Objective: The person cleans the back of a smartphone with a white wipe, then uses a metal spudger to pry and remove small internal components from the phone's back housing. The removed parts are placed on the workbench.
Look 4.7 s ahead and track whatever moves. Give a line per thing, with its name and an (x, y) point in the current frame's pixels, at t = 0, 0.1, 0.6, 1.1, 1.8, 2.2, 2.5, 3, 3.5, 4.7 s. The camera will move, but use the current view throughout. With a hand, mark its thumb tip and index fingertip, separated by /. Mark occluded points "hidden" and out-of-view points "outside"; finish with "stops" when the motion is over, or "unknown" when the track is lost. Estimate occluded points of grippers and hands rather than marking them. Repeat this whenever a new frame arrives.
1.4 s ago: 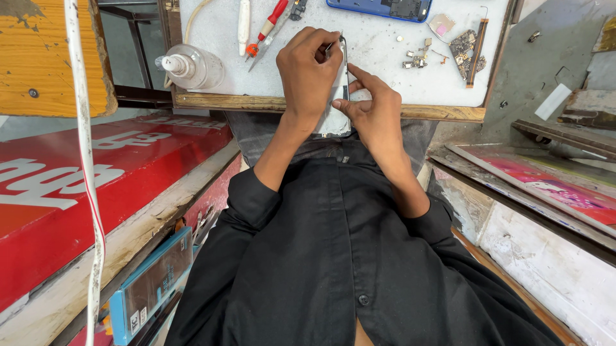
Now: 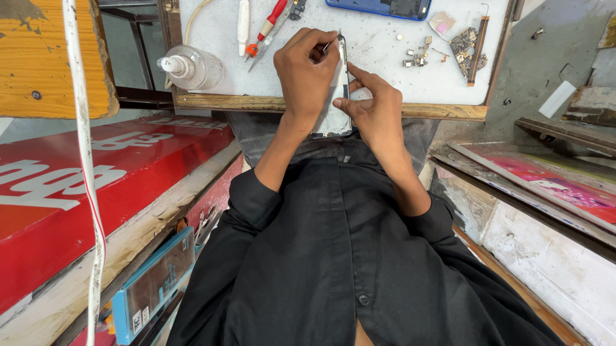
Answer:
smartphone frame with silver-white inner plate: (332, 86) (332, 85) (333, 86) (334, 86) (333, 86) (339, 85) (340, 85) (342, 85) (341, 84) (338, 73)
right hand: (335, 102)/(348, 63) (336, 102)/(348, 62) (336, 102)/(347, 62) (336, 102)/(348, 62) (346, 108)/(355, 91) (358, 106)/(360, 83) (359, 104)/(362, 82) (362, 103)/(363, 82) (361, 103)/(362, 82) (367, 84)/(364, 65)

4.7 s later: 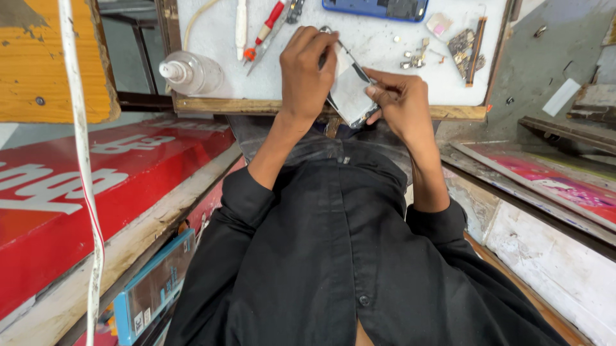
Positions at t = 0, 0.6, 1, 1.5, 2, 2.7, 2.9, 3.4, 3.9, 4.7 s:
thin metal spudger with dark handle: (323, 55) hidden hidden hidden hidden (320, 51) (328, 63) (312, 44) (307, 50) (308, 70)
left hand: (333, 47)/(336, 37) (351, 77)/(355, 68) (353, 77)/(358, 67) (359, 90)/(365, 81) (364, 87)/(366, 80) (334, 45)/(337, 39) (339, 55)/(342, 48) (321, 33)/(322, 23) (318, 35)/(319, 25) (334, 58)/(337, 48)
right hand: (367, 88)/(364, 70) (365, 90)/(361, 73) (365, 104)/(361, 77) (366, 102)/(368, 86) (367, 102)/(369, 84) (366, 101)/(370, 87) (366, 99)/(370, 86) (365, 101)/(371, 86) (365, 102)/(370, 87) (345, 60)/(348, 48)

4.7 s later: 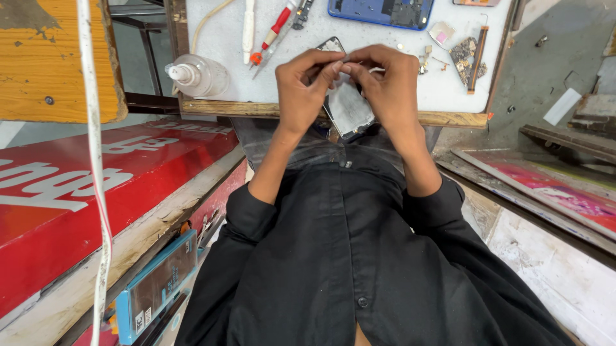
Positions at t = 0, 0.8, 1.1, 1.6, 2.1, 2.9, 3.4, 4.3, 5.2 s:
thin metal spudger with dark handle: (312, 75) (295, 67) (302, 64) (313, 62) (316, 56) (320, 56) (323, 62) (328, 68) (342, 86)
left hand: (338, 64)/(341, 54) (312, 53)/(313, 46) (314, 52)/(316, 45) (325, 47)/(322, 46) (326, 44)/(324, 47) (327, 45)/(329, 41) (334, 51)/(334, 50) (336, 59)/(338, 54) (353, 77)/(355, 73)
right hand: (348, 66)/(351, 54) (335, 37)/(337, 25) (340, 28)/(338, 25) (353, 90)/(359, 81) (330, 132)/(336, 101) (334, 130)/(334, 100) (334, 131)/(332, 101) (334, 131)/(332, 102) (348, 140)/(333, 111)

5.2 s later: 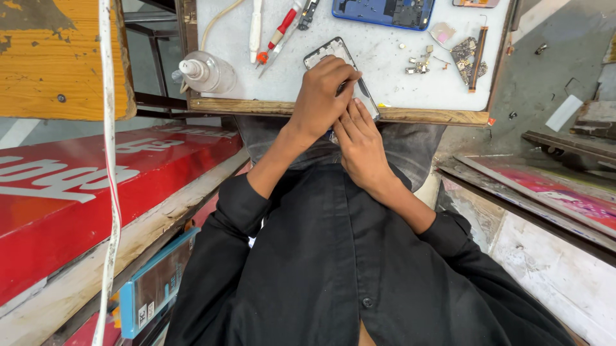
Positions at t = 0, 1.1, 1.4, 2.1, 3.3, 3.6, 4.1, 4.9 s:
thin metal spudger with dark handle: (343, 86) (343, 91) (346, 94) (354, 113) (349, 82) (355, 97) (350, 87) (349, 87)
left hand: (353, 77)/(355, 73) (356, 89)/(358, 84) (362, 92)/(364, 87) (370, 110)/(375, 104) (364, 81)/(365, 77) (368, 95)/(373, 91) (366, 83)/(368, 79) (365, 82)/(367, 76)
right hand: (349, 140)/(334, 111) (341, 137)/(331, 130) (342, 133)/(367, 116) (346, 134)/(380, 104) (345, 129)/(379, 103) stops

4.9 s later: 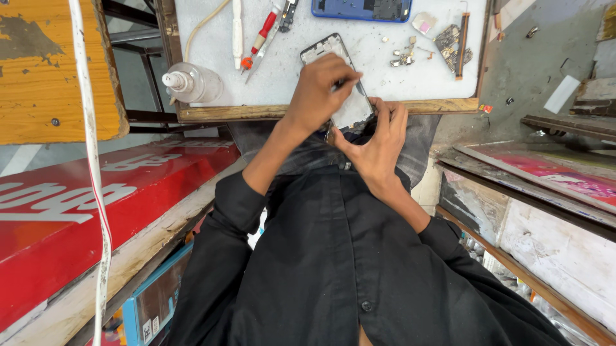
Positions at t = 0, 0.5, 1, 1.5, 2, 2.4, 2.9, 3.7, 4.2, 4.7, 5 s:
thin metal spudger with dark handle: (339, 85) (329, 66) hidden hidden hidden hidden hidden hidden hidden (309, 58) (308, 52)
left hand: (355, 78)/(357, 72) (344, 58)/(345, 53) (335, 34)/(338, 24) (352, 81)/(357, 73) (360, 98)/(366, 89) (357, 88)/(363, 80) (356, 88)/(362, 79) (341, 52)/(341, 47) (343, 68)/(350, 56) (325, 42)/(328, 28) (323, 37)/(324, 24)
right hand: (337, 125)/(374, 96) (335, 127)/(373, 98) (335, 127)/(373, 97) (337, 130)/(372, 98) (339, 130)/(375, 97) (338, 129)/(374, 97) (338, 129)/(375, 97) (335, 129)/(372, 97) (336, 129)/(372, 98) (331, 132)/(370, 100) (353, 85)/(365, 71)

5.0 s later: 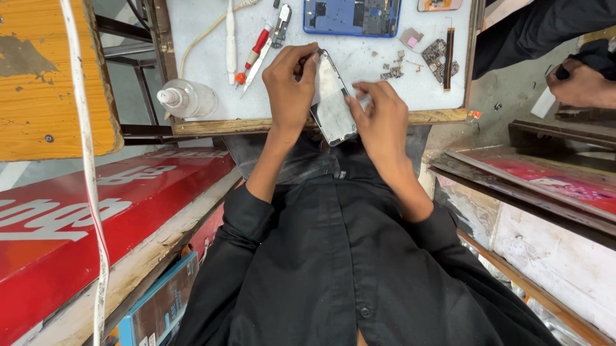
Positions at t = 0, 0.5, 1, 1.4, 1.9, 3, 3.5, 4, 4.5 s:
smartphone frame with silver-white inner plate: (326, 97) (326, 97) (326, 97) (330, 81) (318, 91) (315, 108) stops
thin metal spudger with dark handle: (300, 68) (298, 67) (324, 84) (325, 89) hidden (338, 104) (337, 99) (341, 95) hidden
left hand: (314, 55)/(315, 43) (312, 53)/(311, 44) (332, 82)/(333, 71) (340, 86)/(341, 73) (350, 93)/(354, 89) (353, 103)/(353, 96) (351, 102)/(353, 96) (354, 96)/(352, 92) (349, 92)/(350, 91)
right hand: (345, 99)/(356, 85) (343, 54)/(340, 56) (359, 134)/(356, 135) (352, 120)/(352, 103) (355, 109)/(353, 81) (354, 110)/(345, 95) (354, 110)/(344, 98) stops

